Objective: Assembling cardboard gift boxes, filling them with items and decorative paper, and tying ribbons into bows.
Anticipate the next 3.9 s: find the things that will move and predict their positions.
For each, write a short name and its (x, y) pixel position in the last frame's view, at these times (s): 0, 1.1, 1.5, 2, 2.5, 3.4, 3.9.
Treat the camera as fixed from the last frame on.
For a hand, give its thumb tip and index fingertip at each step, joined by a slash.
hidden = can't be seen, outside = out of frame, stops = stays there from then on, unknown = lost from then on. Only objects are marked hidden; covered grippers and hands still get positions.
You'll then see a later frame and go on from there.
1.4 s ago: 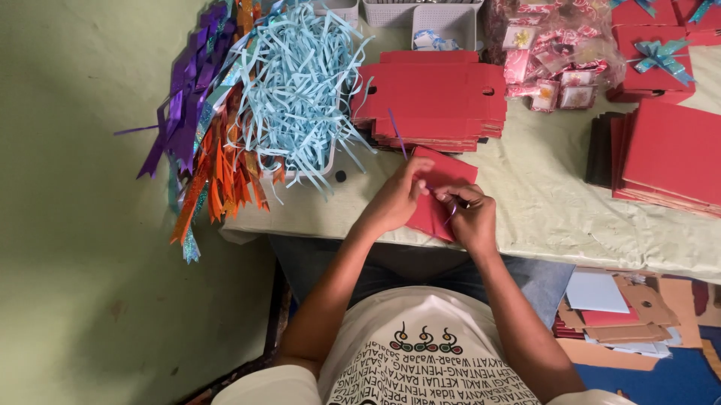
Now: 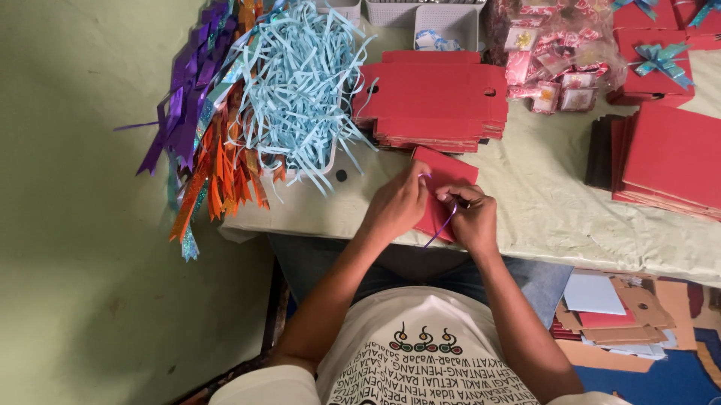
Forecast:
left hand: (423, 181)/(427, 174) (421, 191)/(429, 183) (431, 194)/(427, 190) stops
right hand: (436, 196)/(437, 192) (437, 196)/(437, 191) (436, 194)/(436, 190) (450, 181)/(448, 178) (473, 161)/(461, 188) (434, 207)/(436, 194) (438, 197)/(437, 191)

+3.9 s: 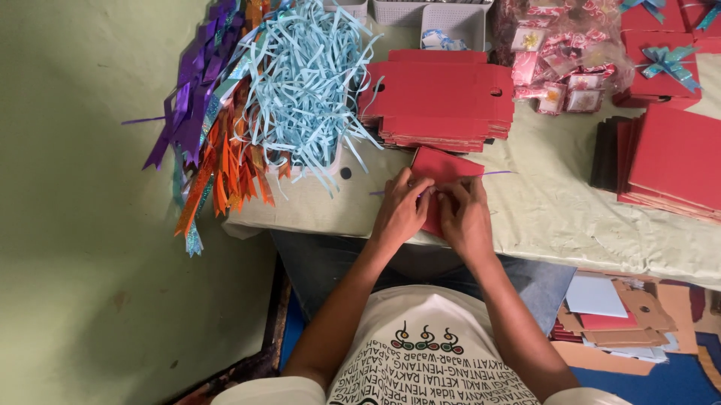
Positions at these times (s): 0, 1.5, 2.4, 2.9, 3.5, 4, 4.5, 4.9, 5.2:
left hand: (432, 191)/(433, 189) (432, 189)/(432, 189) (430, 189)/(432, 188) (431, 188)/(433, 187) (431, 188)/(432, 189) (433, 188)/(429, 194) (432, 189)/(427, 192) (426, 181)/(423, 180) (425, 178)/(417, 177)
right hand: (443, 196)/(442, 189) (437, 207)/(449, 194) (440, 204)/(440, 189) (437, 202)/(443, 194) (455, 200)/(448, 190) (469, 199)/(466, 194) (485, 186)/(483, 178) (473, 186)/(465, 182) (465, 194)/(457, 186)

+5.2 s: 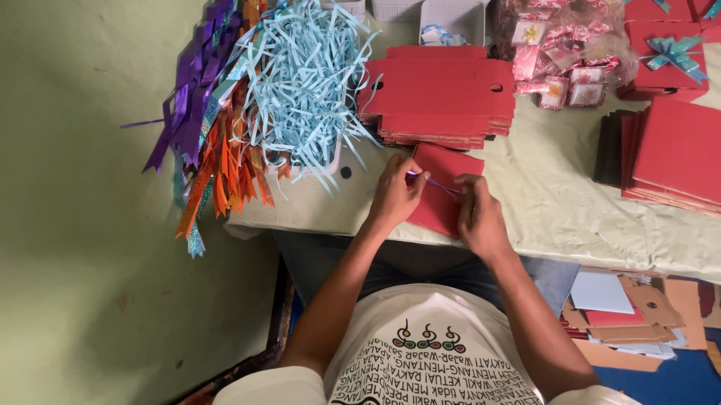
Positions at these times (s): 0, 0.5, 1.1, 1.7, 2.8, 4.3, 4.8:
left hand: (426, 174)/(417, 173) (433, 173)/(424, 173) (434, 173)/(423, 175) (426, 170)/(418, 171) (438, 189)/(443, 186) (435, 182)/(440, 179) (430, 170)/(419, 182)
right hand: (466, 190)/(458, 182) (453, 204)/(442, 181) (452, 210)/(443, 190) (451, 212)/(440, 190) (458, 204)/(445, 198) (456, 195)/(443, 197) (451, 194)/(437, 194)

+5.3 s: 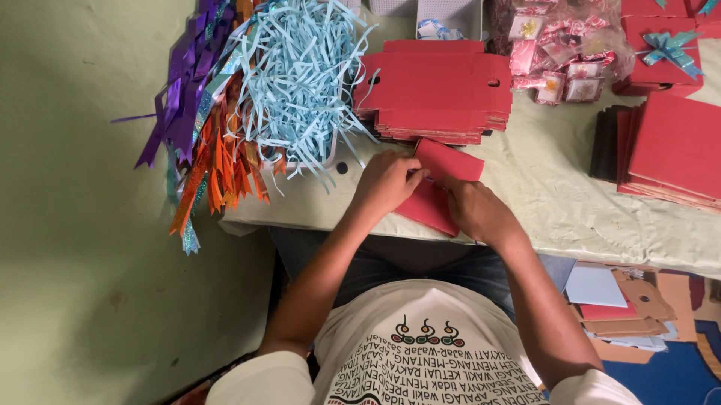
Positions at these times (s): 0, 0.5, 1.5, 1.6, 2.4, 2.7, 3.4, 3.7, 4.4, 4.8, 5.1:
purple ribbon bow: (430, 179) (436, 179) (439, 174) (437, 175) (443, 185) (444, 187) (444, 186) (445, 186) (441, 179) stops
left hand: (426, 173)/(419, 173) (438, 186)/(439, 182) (439, 180)/(426, 163) (436, 179)/(425, 167) (440, 182)/(430, 176) (440, 182)/(430, 179) stops
right hand: (451, 189)/(439, 191) (454, 193)/(443, 196) (455, 192)/(440, 195) (455, 192)/(441, 196) (481, 202)/(480, 187) (490, 192)/(490, 179) (451, 199)/(460, 199) (462, 196)/(461, 196) (447, 181)/(443, 175) (445, 178)/(447, 169) (445, 179)/(461, 175)

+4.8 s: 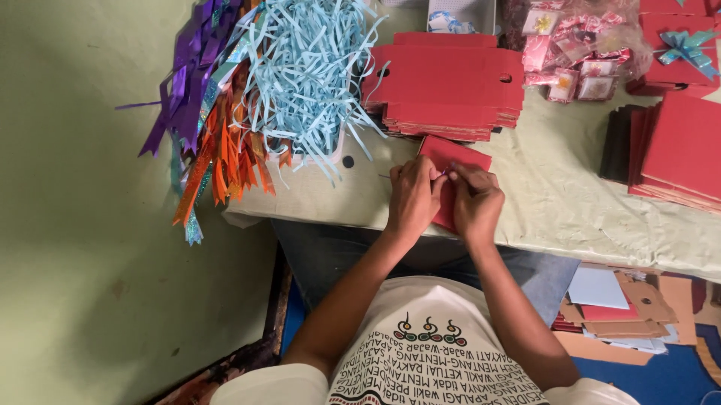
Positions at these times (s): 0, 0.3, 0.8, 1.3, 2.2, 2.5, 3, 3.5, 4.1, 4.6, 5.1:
left hand: (444, 179)/(434, 178) (443, 180)/(432, 177) (447, 181)/(437, 160) (444, 179)/(439, 175) (443, 176)/(438, 178) (444, 175)/(439, 178) (445, 175)/(441, 176) stops
right hand: (452, 175)/(453, 166) (451, 176)/(467, 172) (451, 172)/(445, 165) (450, 174)/(445, 174) (447, 184)/(443, 172) (450, 184)/(443, 174) (447, 177)/(446, 173) (456, 181)/(451, 175) (448, 183)/(451, 179) (452, 180)/(453, 175) (455, 181)/(457, 173)

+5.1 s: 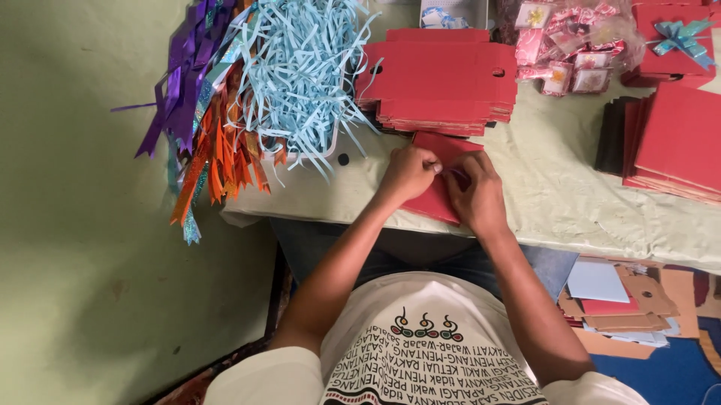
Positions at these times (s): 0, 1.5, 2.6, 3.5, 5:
red cardboard gift box: (444, 178) (444, 178) (444, 178) (443, 176) (571, 110)
purple ribbon bow: (443, 171) (435, 163) (438, 171) (438, 169) (571, 107)
left hand: (443, 166)/(441, 167) (428, 162)/(429, 165) (433, 156)/(429, 147) (424, 174)/(404, 170) (545, 137)/(522, 100)
right hand: (450, 175)/(452, 167) (447, 175)/(441, 170) (452, 192)/(444, 195) (476, 186)/(480, 179) (598, 157)/(609, 143)

